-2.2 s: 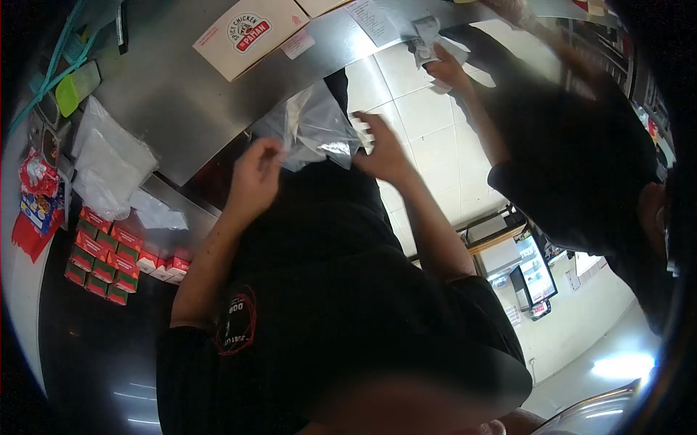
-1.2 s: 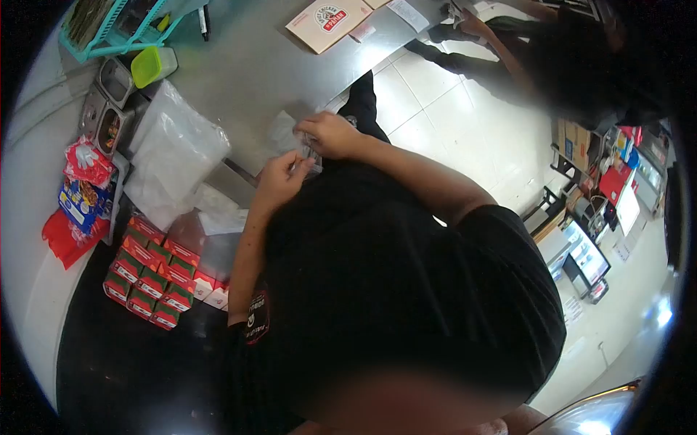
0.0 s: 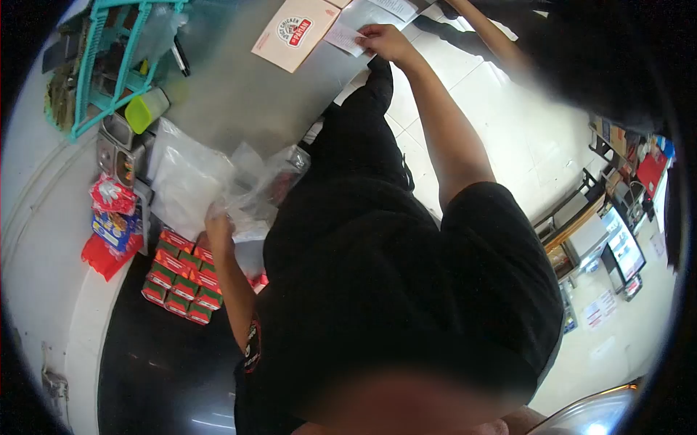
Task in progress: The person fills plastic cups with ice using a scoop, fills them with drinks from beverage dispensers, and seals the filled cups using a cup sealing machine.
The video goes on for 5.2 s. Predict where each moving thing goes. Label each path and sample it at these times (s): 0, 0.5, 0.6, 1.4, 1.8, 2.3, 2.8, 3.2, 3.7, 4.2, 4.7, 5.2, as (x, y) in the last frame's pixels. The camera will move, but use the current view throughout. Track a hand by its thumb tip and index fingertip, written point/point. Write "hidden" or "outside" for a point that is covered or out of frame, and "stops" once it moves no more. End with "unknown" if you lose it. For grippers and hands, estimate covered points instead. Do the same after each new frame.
clear plastic bag: (259, 183) (268, 169) (271, 168) (274, 142) (245, 147) (241, 104) hidden hidden hidden hidden hidden hidden
left hand: (222, 209)/(221, 199) (237, 190)/(228, 181) (243, 191)/(234, 181) (230, 171)/(236, 165) (207, 153)/(207, 152) (200, 141)/(192, 141) (507, 133)/(502, 115) (555, 165)/(552, 151) (576, 290)/(575, 287) (571, 240)/(571, 235) (566, 274)/(566, 271) (568, 296)/(572, 295)
right hand: (356, 41)/(357, 38) (365, 48)/(372, 43) (364, 49)/(371, 44) (311, 98)/(318, 92) (288, 153)/(304, 141) (337, 148)/(336, 111) (516, 231)/(511, 226) (515, 257)/(511, 257) (485, 264)/(484, 260) (514, 297)/(513, 296) (524, 298)/(524, 296) (524, 308)/(523, 306)

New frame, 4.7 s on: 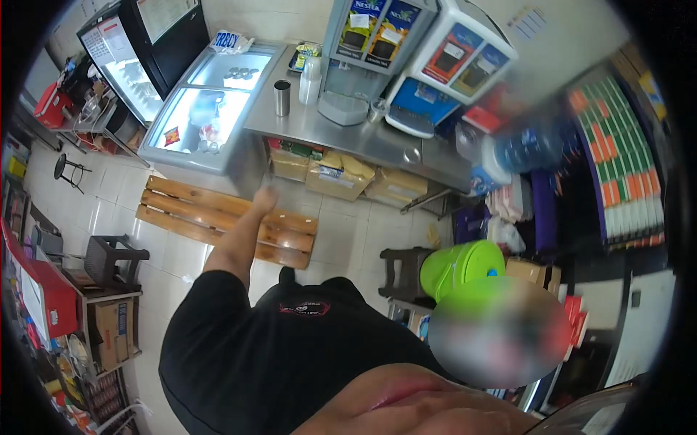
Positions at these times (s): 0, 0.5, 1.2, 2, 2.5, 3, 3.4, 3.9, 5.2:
clear plastic cup: hidden hidden (325, 73) (357, 207) (353, 259) (386, 279) (461, 262) (475, 256) (449, 242)
clear plastic cup: hidden hidden (333, 72) (364, 201) (355, 254) (390, 275) (465, 259) (500, 250) (452, 251)
green ice bucket lid: (479, 269) (479, 269) (479, 269) (479, 269) (479, 269) (479, 269) (479, 269) (479, 269) (484, 239)
left hand: (277, 190)/(273, 189) (318, 69)/(305, 55) (330, 72)/(315, 69) (364, 228)/(351, 211) (362, 296)/(352, 267) (389, 298)/(381, 273) (463, 280)/(454, 250) (468, 278)/(480, 256) (451, 262)/(448, 240)
right hand: (399, 337)/(396, 338) (433, 222)/(431, 226) (381, 133)/(369, 121) (379, 203)/(360, 179) (366, 253)/(346, 239) (397, 287)/(381, 258) (469, 275)/(470, 247) (497, 264)/(497, 235) (477, 254)/(482, 250)

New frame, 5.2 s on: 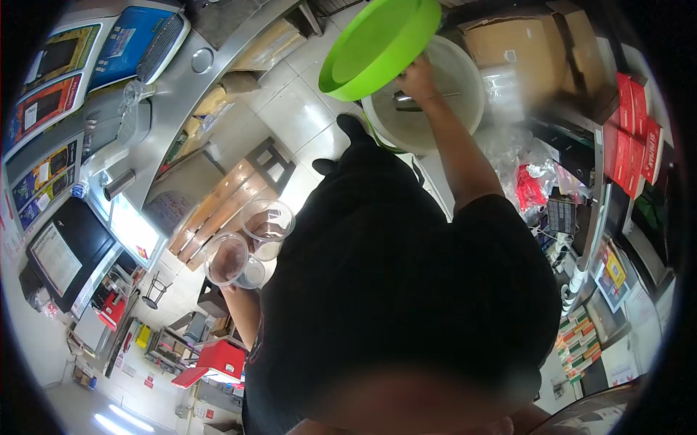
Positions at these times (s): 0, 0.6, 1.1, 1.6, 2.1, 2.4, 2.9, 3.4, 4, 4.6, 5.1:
clear plastic cup: (232, 262) (245, 240) (256, 227) (267, 229) (278, 240) (280, 198) (331, 134) (330, 143) (267, 168) (257, 173) (249, 180)
clear plastic cup: (267, 224) (271, 199) (280, 192) (276, 197) (276, 216) (260, 179) (294, 111) (292, 112) (224, 136) (220, 143) (212, 158)
green ice bucket lid: (379, 46) (357, 35) stops
metal ice scoop: (407, 101) (419, 122) (398, 119) (394, 104) (397, 96) (399, 90) (417, 104) (388, 138) (388, 109) (387, 97) (382, 97)
left hand: (250, 284)/(243, 233) (252, 263)/(247, 212) (262, 253)/(256, 201) (270, 255)/(281, 208) (290, 244)/(286, 209) (299, 211)/(280, 185) (338, 147)/(320, 114) (346, 149)/(316, 123) (307, 173)/(255, 143) (289, 172)/(241, 151) (274, 176)/(227, 160)
right hand: (391, 70)/(394, 60) (425, 126)/(429, 122) (410, 129)/(411, 127) (398, 118)/(403, 118) (392, 102)/(392, 104) (404, 102)/(406, 111) (445, 111)/(451, 113) (427, 144)/(457, 143) (413, 113)/(417, 110) (394, 107)/(398, 101) (385, 101)/(385, 107)

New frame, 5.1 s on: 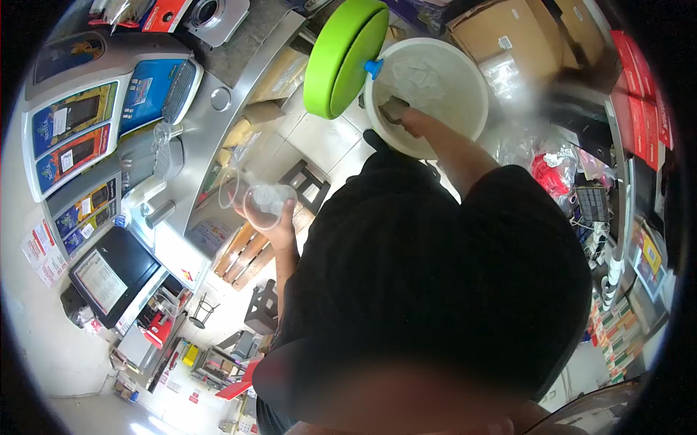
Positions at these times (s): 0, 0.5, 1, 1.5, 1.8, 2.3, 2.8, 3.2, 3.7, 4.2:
clear plastic cup: (268, 204) (268, 205) (284, 183) (349, 125) (352, 122) (351, 117) (373, 140) (397, 171) (316, 201) (278, 214)
clear plastic cup: (234, 188) (238, 190) (250, 156) (303, 92) (305, 88) (309, 85) (346, 81) (379, 116) (279, 155) (241, 184)
metal ice scoop: (393, 110) (393, 97) (408, 105) (412, 109) (399, 119) (419, 117) (453, 94) (423, 116) (438, 116) (414, 120)
left hand: (290, 199)/(248, 189) (289, 200)/(249, 192) (305, 180)/(270, 164) (360, 135)/(330, 102) (368, 129)/(332, 94) (366, 132)/(335, 93) (395, 151)/(374, 111) (405, 182)/(400, 144) (318, 183)/(279, 155) (302, 208)/(269, 195)
right hand: (397, 113)/(397, 119) (400, 108)/(399, 117) (429, 110)/(434, 116) (460, 99)/(471, 100) (444, 106)/(461, 112) (469, 106)/(482, 111) (507, 94)/(513, 103) (463, 108)/(492, 111) (447, 121)/(448, 116) (422, 129)/(425, 127)

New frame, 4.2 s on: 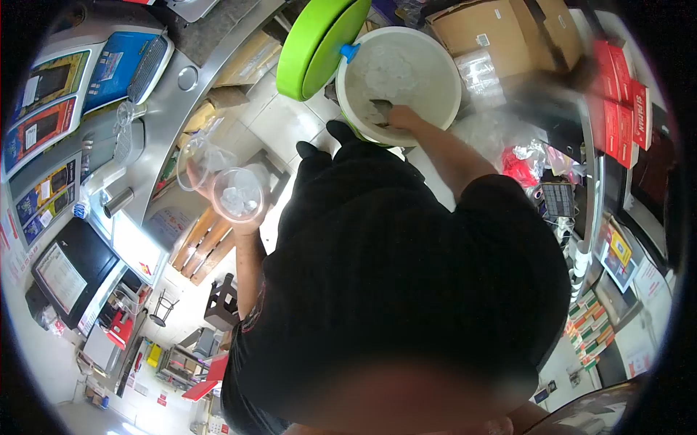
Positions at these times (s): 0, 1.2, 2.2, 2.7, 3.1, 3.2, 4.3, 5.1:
clear plastic cup: (240, 195) (267, 185) (379, 151) (378, 150) (382, 150) (383, 153) (348, 142) (369, 155)
clear plastic cup: (203, 162) (231, 144) (390, 100) (386, 97) (390, 101) (392, 104) (344, 78) (371, 94)
metal ice scoop: (382, 109) (380, 91) (449, 106) (452, 101) (443, 104) (441, 106) (456, 108) (442, 106)
left hand: (265, 189)/(231, 174) (287, 182)/(262, 155) (375, 162)/(393, 129) (376, 152)/(390, 124) (377, 153)/(394, 127) (376, 154)/(395, 129) (362, 153)/(356, 107) (374, 165)/(382, 126)
right hand: (390, 118)/(393, 116) (398, 101)/(401, 109) (491, 111)/(500, 121) (496, 112)/(502, 119) (485, 117)/(488, 124) (485, 119)/(487, 125) (477, 120)/(475, 125) (492, 113)/(500, 122)

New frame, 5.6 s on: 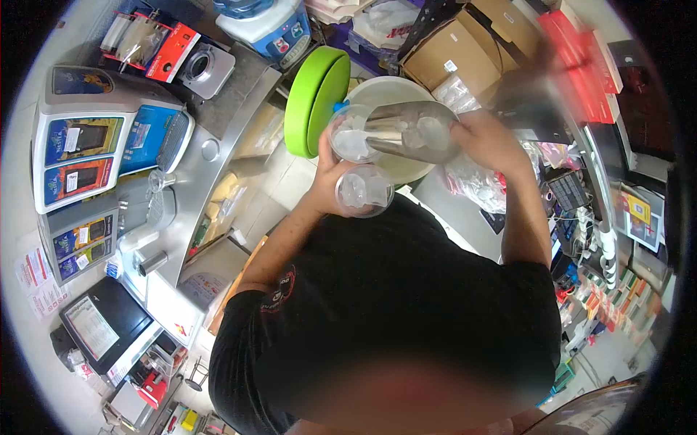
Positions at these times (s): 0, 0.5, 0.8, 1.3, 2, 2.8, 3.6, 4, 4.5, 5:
clear plastic cup: (364, 190) (291, 203) (309, 217) (194, 247) (170, 309) (179, 208) stops
clear plastic cup: (355, 133) (294, 122) (320, 145) (269, 165) (193, 218) (188, 178) stops
green ice bucket lid: (316, 100) (316, 100) (316, 100) (316, 100) (316, 100) (316, 100) (341, 88) (352, 161) (363, 147) (339, 148)
metal ice scoop: (412, 132) (394, 146) (373, 161) (295, 222) hidden hidden hidden hidden hidden hidden
left hand: (374, 201)/(371, 164) (306, 172)/(290, 128) (322, 237)/(323, 189) (214, 262)/(186, 226) (176, 304)/(158, 307) (186, 206)/(169, 212) (241, 255)/(231, 260) (287, 275)/(284, 279) (267, 263)/(267, 265) (205, 224)/(186, 232)
right hand: (454, 127)/(463, 132) (407, 149)/(415, 138) (328, 190)/(295, 114) (250, 211)/(230, 153) (189, 251)/(171, 218) (188, 185)/(173, 167) (420, 72)/(421, 61) (358, 170)/(346, 146) (353, 181)/(351, 146) (260, 183)/(251, 161)

